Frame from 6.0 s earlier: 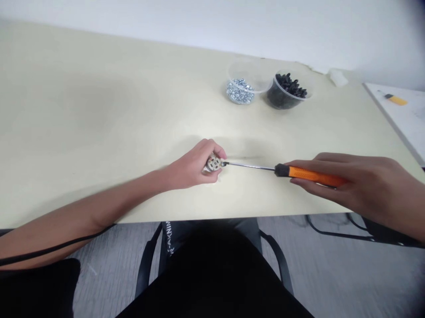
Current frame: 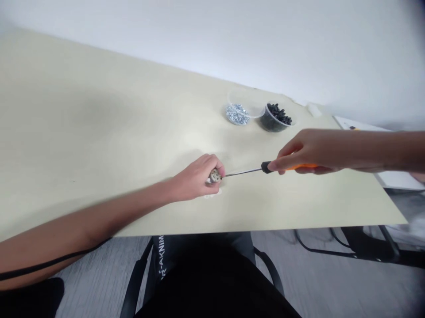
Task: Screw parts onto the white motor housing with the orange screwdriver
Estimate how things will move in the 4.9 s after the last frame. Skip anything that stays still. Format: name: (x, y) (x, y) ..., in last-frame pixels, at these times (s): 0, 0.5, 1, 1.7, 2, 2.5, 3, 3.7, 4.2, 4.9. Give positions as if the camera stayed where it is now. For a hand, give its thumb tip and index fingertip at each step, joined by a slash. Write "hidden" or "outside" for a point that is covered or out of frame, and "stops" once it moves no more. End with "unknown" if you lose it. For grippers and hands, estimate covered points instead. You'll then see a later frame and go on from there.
orange screwdriver: (270, 167) (259, 158) (253, 159) (253, 159) (253, 159) (253, 159) (253, 159) (253, 159) (245, 160) (318, 89)
white motor housing: (214, 179) (208, 156) (209, 154) (209, 154) (209, 153) (210, 155) (211, 153) (213, 154) (207, 148) (207, 151)
left hand: (217, 186)/(221, 178) (217, 146)/(212, 145) (213, 141)/(212, 141) (214, 138)/(215, 143) (214, 138)/(214, 141) (217, 140)/(214, 143) (214, 139)/(213, 140) (217, 142)/(222, 151) (209, 148)/(209, 142) (209, 153)/(210, 145)
right hand: (269, 163)/(284, 171) (265, 168)/(265, 162) (233, 168)/(239, 142) (229, 160)/(228, 151) (231, 157)/(229, 152) (228, 159)/(231, 157) (231, 155)/(229, 150) (235, 151)/(231, 148) (252, 170)/(250, 158) (374, 33)/(359, 37)

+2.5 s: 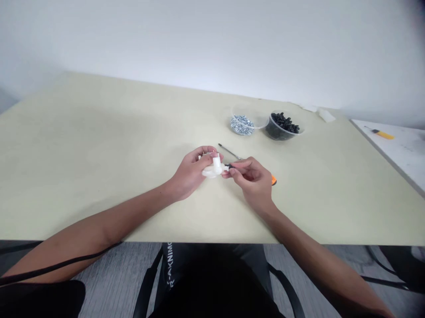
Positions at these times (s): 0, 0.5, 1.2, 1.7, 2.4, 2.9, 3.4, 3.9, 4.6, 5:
orange screwdriver: (256, 170) (256, 170) (256, 170) (251, 169) (311, 104) (251, 115) (247, 119) (249, 118) (250, 118) (236, 131)
left hand: (219, 152)/(217, 155) (216, 151)/(216, 152) (220, 154)/(225, 162) (213, 159)/(214, 153) (214, 164)/(215, 156) stops
right hand: (231, 170)/(234, 168) (234, 166)/(232, 161) (238, 162)/(235, 158) (258, 180)/(256, 168) (355, 56)/(343, 58) (269, 61)/(250, 97) (264, 71)/(244, 105) (264, 72)/(245, 104) (260, 76)/(247, 105) (253, 85)/(229, 90)

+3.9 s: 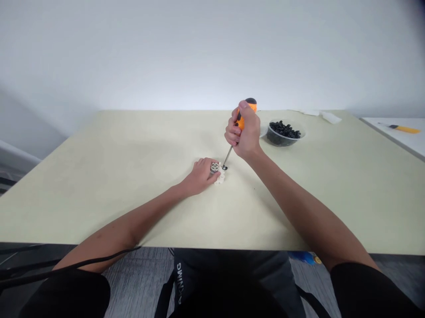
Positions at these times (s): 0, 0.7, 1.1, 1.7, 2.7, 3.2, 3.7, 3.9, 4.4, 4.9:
orange screwdriver: (238, 131) (239, 131) (227, 142) (247, 149) (245, 158) (247, 155) (251, 152) (252, 151) (242, 152) (235, 146)
left hand: (219, 173)/(218, 166) (219, 173)/(218, 166) (219, 173)/(218, 168) (217, 175)/(216, 167) (227, 175)/(226, 169) (227, 175)/(226, 171) (226, 174)/(227, 171) (226, 174)/(226, 170) (223, 175)/(218, 170) (219, 171)/(213, 166)
right hand: (243, 97)/(236, 120) (240, 101)/(237, 120) (233, 108)/(220, 112) (265, 147)/(260, 141) (257, 156)/(277, 148) (263, 154)/(279, 145) unknown

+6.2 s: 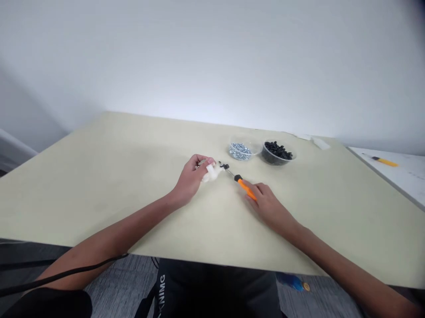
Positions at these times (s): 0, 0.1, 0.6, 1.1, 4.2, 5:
orange screwdriver: (240, 182) (237, 181) (247, 189) stops
white motor housing: (211, 171) (218, 174) (248, 191) (271, 204) (259, 207) (244, 182)
left hand: (212, 157)/(210, 164) (222, 158)/(219, 166) (264, 170)/(249, 178) (295, 180)/(269, 187) (272, 184)/(260, 192) (251, 164)/(239, 174)
right hand: (247, 196)/(242, 181) (242, 196)/(238, 181) (278, 201)/(272, 177) (306, 202)/(289, 191) unknown

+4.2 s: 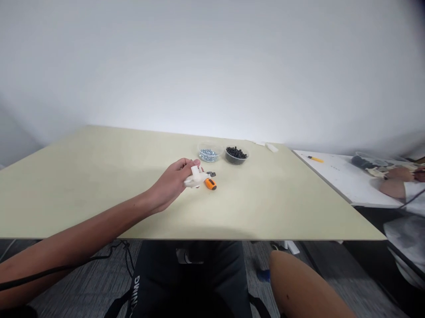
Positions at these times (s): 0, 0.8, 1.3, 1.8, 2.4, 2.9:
orange screwdriver: (207, 180) (207, 180) (207, 180) (206, 180) (160, 169) (174, 173)
white motor housing: (196, 178) (194, 167) (207, 163) (221, 162) (214, 173) (218, 177)
left hand: (200, 162)/(199, 170) (195, 154)/(193, 164) (208, 162)/(206, 155) (216, 202)/(217, 188) (150, 172)/(150, 169) (170, 180)/(173, 183)

